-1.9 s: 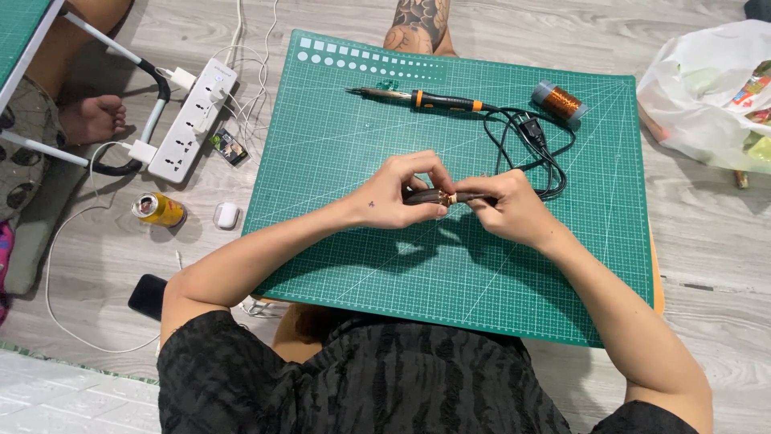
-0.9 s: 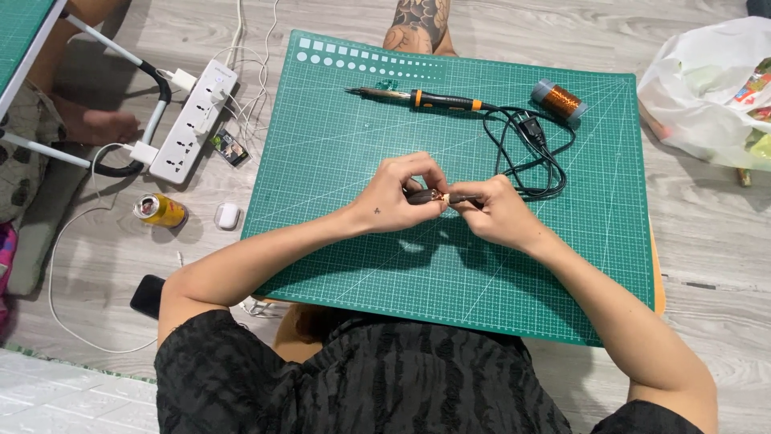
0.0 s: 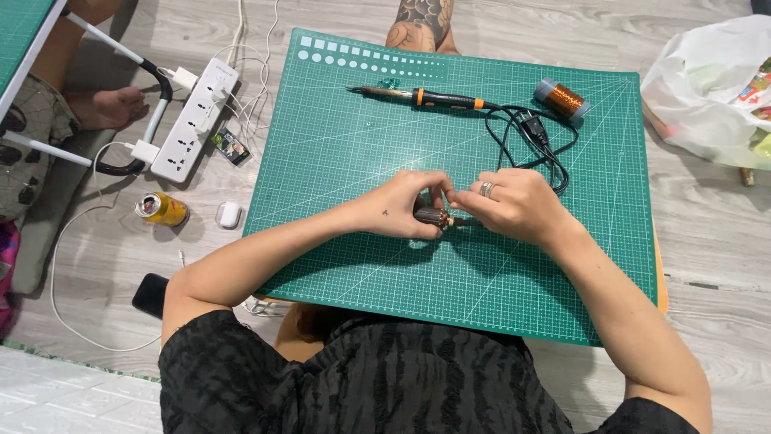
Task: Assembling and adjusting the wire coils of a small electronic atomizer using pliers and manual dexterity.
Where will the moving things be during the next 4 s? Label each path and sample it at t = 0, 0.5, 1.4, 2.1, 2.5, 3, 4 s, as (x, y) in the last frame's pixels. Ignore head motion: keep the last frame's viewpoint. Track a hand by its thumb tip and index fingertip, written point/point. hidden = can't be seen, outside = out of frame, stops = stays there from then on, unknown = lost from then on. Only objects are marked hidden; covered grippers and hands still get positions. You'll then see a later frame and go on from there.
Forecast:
small motor rotor with copper coils and metal shaft: (442, 218) (439, 192) (442, 199) (443, 209) (446, 218) (442, 208) (445, 183)
left hand: (436, 233)/(448, 204) (443, 204)/(445, 186) (446, 209)/(452, 189) (446, 224)/(452, 205) (447, 231)/(457, 204) (441, 225)/(448, 203) (455, 194)/(455, 174)
right hand: (456, 193)/(466, 198) (459, 188)/(460, 193) (471, 183)/(458, 188) (467, 183)/(460, 191) (466, 184)/(466, 193) (458, 189)/(471, 196) (473, 192)/(464, 199)

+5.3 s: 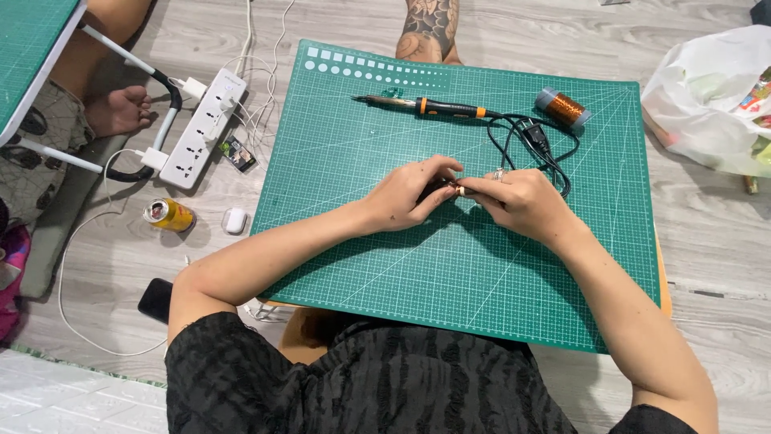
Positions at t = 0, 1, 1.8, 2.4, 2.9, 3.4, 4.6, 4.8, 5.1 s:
small motor rotor with copper coils and metal shaft: (453, 187) (454, 186) (441, 185) (444, 197) (445, 204) (445, 211) (451, 219) (450, 215) (449, 208)
left hand: (448, 188)/(459, 171) (453, 198)/(454, 173) (446, 190)/(441, 186) (446, 202)/(441, 197) (448, 211)/(445, 204) (450, 217)/(448, 206) (456, 231)/(464, 209) (455, 225)/(463, 206) (457, 219)/(463, 201)
right hand: (471, 187)/(462, 181) (473, 191)/(462, 182) (455, 197)/(450, 185) (453, 207)/(447, 201) (459, 202)/(454, 200) (462, 184)/(474, 182) (465, 199)/(502, 200) (468, 195)/(504, 195) (468, 193)/(501, 194)

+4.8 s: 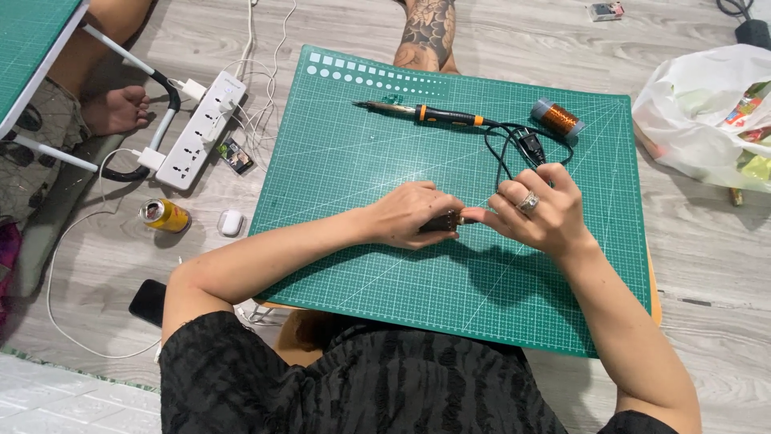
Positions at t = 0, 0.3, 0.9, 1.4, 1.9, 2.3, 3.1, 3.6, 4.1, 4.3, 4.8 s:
small motor rotor with copper coils and metal shaft: (449, 221) (449, 214) (443, 183) (442, 183) (443, 205) (441, 185) (449, 220) (452, 226) (453, 224) (461, 224) (451, 217)
left hand: (454, 231)/(462, 213) (456, 225)/(463, 207) (453, 192)/(446, 183) (453, 189)/(444, 181) (456, 212)/(452, 200) (451, 192)/(445, 180) (457, 231)/(456, 217) (453, 226)/(454, 220) (452, 223)/(453, 218) (452, 222)/(457, 220) (452, 226)/(456, 212)
right hand: (468, 202)/(503, 202) (469, 199)/(500, 202) (474, 193)/(481, 196) (477, 197)/(475, 207) (481, 198)/(488, 210) (483, 202)/(469, 204) (475, 193)/(470, 188) (470, 190)/(485, 192) stops

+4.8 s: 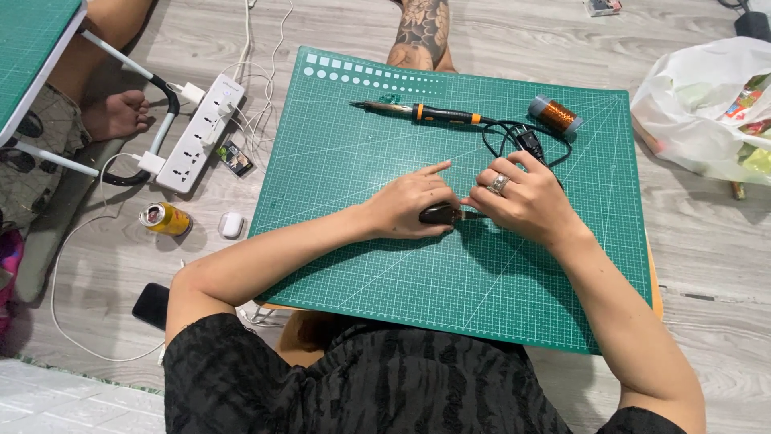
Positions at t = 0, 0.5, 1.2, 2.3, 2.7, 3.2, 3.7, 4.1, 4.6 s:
small motor rotor with copper coils and metal shaft: (448, 215) (450, 213) (447, 196) (440, 178) (435, 173) (439, 176) (449, 199) (453, 216) (454, 208)
left hand: (450, 223)/(453, 209) (449, 227)/(454, 195) (457, 206)/(454, 187) (447, 186)/(446, 170) (444, 182)/(440, 164) (447, 186)/(446, 165) (458, 212)/(461, 193) (458, 226)/(463, 211) (455, 219)/(460, 193)
right hand: (464, 186)/(479, 191) (463, 186)/(481, 192) (467, 178)/(483, 186) (483, 184)/(466, 187) (476, 185)/(459, 186) (477, 182)/(460, 185) (475, 182)/(463, 179) (471, 180)/(487, 182) (469, 186)/(493, 193)

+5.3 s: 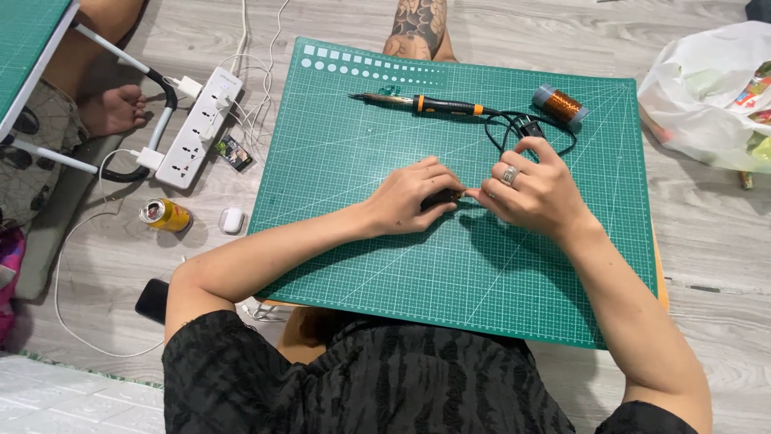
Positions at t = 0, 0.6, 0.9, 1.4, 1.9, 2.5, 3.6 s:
small motor rotor with copper coils and metal shaft: (451, 195) (438, 169) (444, 179) (458, 200) (455, 197) (456, 197) (456, 182)
left hand: (457, 204)/(459, 191) (450, 175)/(450, 163) (454, 184)/(456, 173) (460, 210)/(464, 204) (456, 209)/(460, 182) (456, 206)/(462, 188) (451, 192)/(457, 186)
right hand: (473, 179)/(492, 185) (488, 182)/(468, 182) (481, 184)/(471, 189) (473, 180)/(479, 178) stops

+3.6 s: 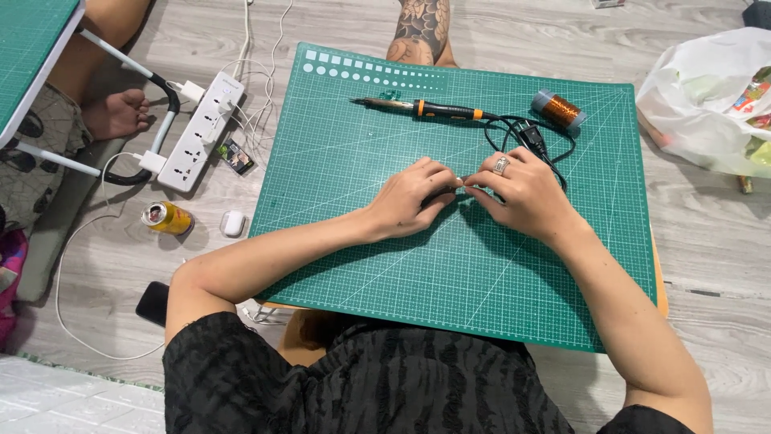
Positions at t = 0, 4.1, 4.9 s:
small motor rotor with copper coils and metal shaft: (455, 184) (436, 176) (431, 173)
left hand: (451, 195)/(457, 188) (446, 185)/(449, 177) (443, 180)/(445, 170)
right hand: (470, 186)/(474, 183) (576, 425)/(553, 416) (518, 240)/(510, 206)

